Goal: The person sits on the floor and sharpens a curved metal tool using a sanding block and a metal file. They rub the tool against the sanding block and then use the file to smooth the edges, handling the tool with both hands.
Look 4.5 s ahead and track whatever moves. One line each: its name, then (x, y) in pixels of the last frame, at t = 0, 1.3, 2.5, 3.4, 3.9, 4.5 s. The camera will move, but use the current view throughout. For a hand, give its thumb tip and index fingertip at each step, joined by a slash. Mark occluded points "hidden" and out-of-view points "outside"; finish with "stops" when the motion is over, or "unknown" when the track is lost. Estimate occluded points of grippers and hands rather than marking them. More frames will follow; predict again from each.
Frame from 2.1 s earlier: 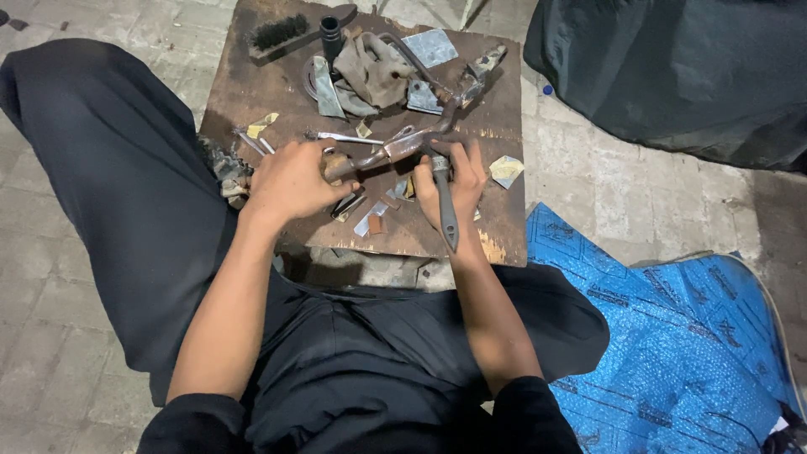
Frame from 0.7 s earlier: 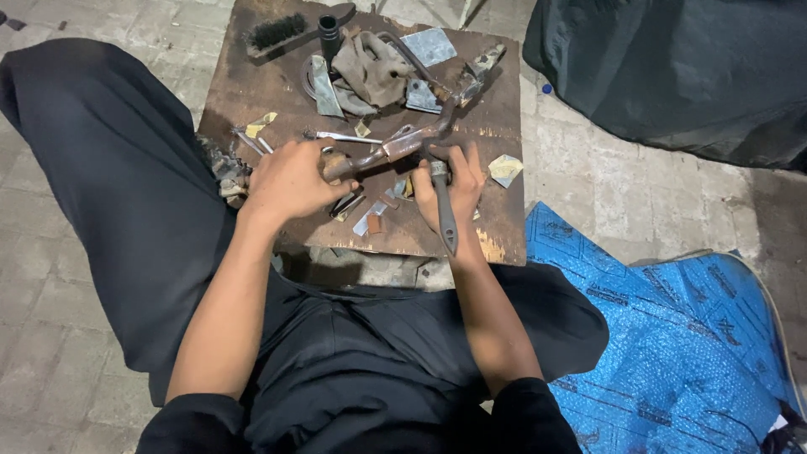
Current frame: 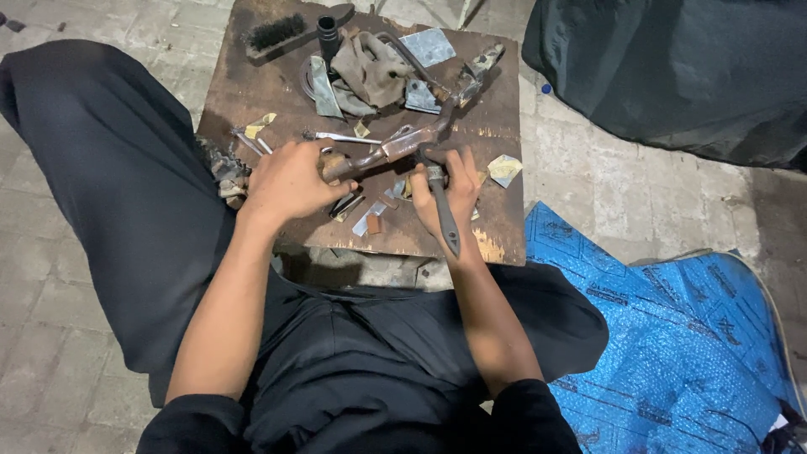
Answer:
gray-handled paintbrush: (441, 199) (437, 205) (430, 213) (418, 214) (411, 210) (412, 208)
right hand: (423, 166)/(427, 157) (413, 169)/(416, 159) (396, 176)/(402, 168) (378, 190)/(383, 177) (374, 186)/(376, 175) (378, 182)/(384, 166)

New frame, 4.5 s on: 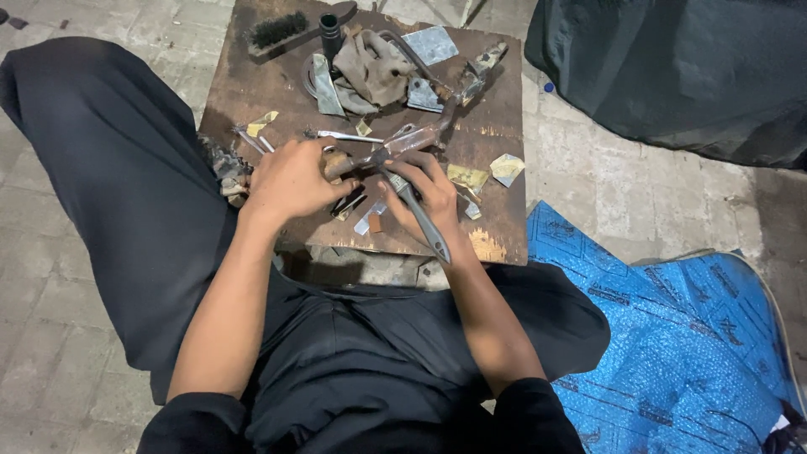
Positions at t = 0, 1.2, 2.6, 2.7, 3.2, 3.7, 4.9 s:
gray-handled paintbrush: (414, 207) (420, 206) (435, 200) stops
right hand: (380, 181)/(386, 165) (387, 174)/(395, 164) (408, 162)/(416, 157) stops

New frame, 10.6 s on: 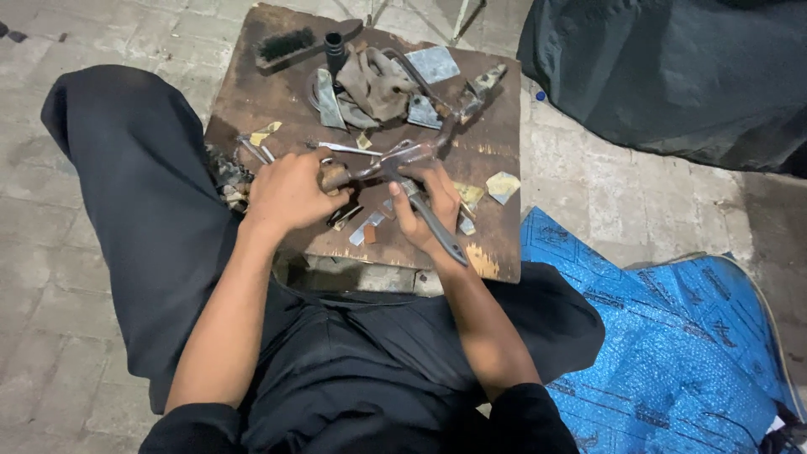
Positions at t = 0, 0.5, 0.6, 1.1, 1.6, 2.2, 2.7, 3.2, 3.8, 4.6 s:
gray-handled paintbrush: (422, 211) (412, 215) (415, 213) (420, 211) (524, 193) (475, 181) (460, 168) stops
small brown sandpaper piece: hidden hidden hidden hidden (400, 195) (400, 195) (400, 195) (407, 191) (408, 187) (431, 154)
right hand: (392, 181)/(401, 174) (380, 188)/(387, 177) (380, 187)/(389, 175) (384, 185)/(390, 173) (497, 142)/(488, 145) (479, 172)/(473, 140) (421, 195)/(422, 191) (411, 199)/(407, 184) (417, 185)/(404, 184) (444, 151)/(434, 144)

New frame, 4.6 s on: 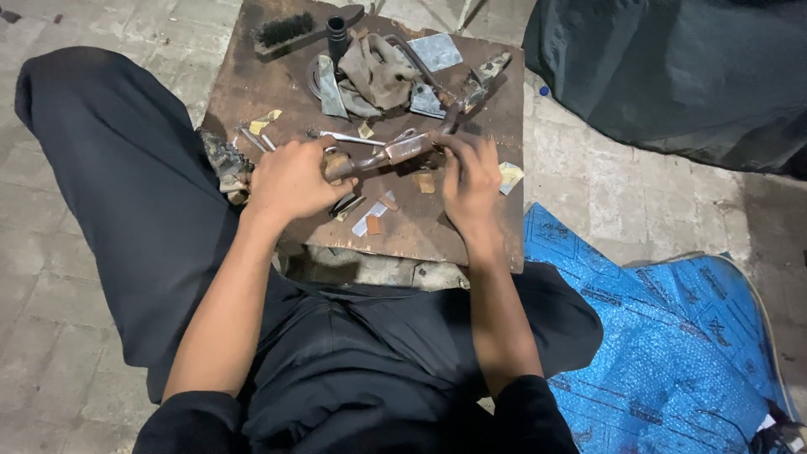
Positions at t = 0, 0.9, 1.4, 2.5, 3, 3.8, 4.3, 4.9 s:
right hand: (449, 144)/(440, 136) (449, 158)/(428, 140) (432, 162)/(413, 150) (419, 166)/(396, 155) (407, 170)/(387, 163) (428, 150)/(422, 143) (436, 163)/(419, 145) (409, 173)/(385, 158)

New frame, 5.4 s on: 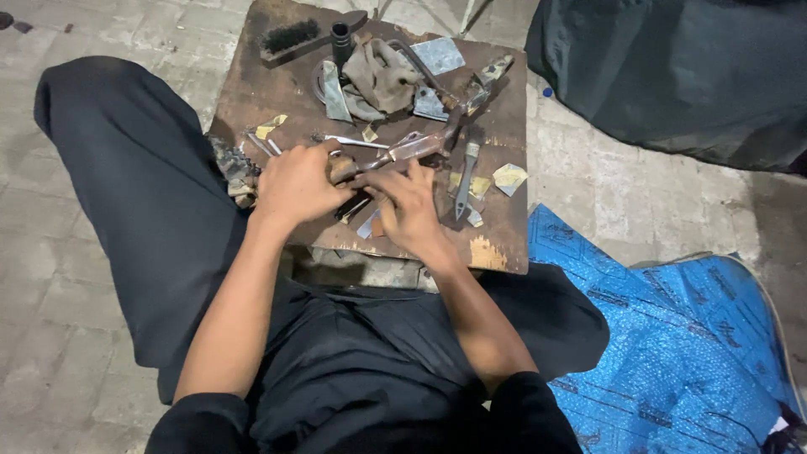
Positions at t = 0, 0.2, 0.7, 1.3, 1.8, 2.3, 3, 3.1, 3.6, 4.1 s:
small brown sandpaper piece: hidden hidden (423, 164) (401, 197) (395, 200) (395, 200) hidden hidden hidden hidden
yellow and gray sandpaper piece: (509, 178) (509, 178) (509, 178) (509, 178) (509, 178) (510, 178) (437, 186) (436, 190) (436, 201) (430, 200)
yellow sandpaper scrap: (475, 185) (475, 185) (475, 185) (475, 185) (475, 185) (475, 185) (475, 185) (475, 185) (475, 185) (489, 170)
left hand: (356, 191)/(336, 156) (360, 192)/(334, 154) (407, 172)/(400, 168) (357, 157)/(344, 155) (358, 159)/(341, 152) (355, 156)/(337, 154) (427, 201)/(421, 176) (422, 195)/(419, 184) (419, 204)/(417, 198) (420, 212)/(424, 185)
right hand: (373, 188)/(359, 181) (422, 157)/(418, 149) (433, 161)/(430, 150) (401, 192)/(397, 183) (503, 167)/(495, 155) (507, 180)/(524, 172) (440, 188)/(454, 193) (437, 190)/(449, 193) (482, 189)/(492, 179) (491, 170)/(496, 149)

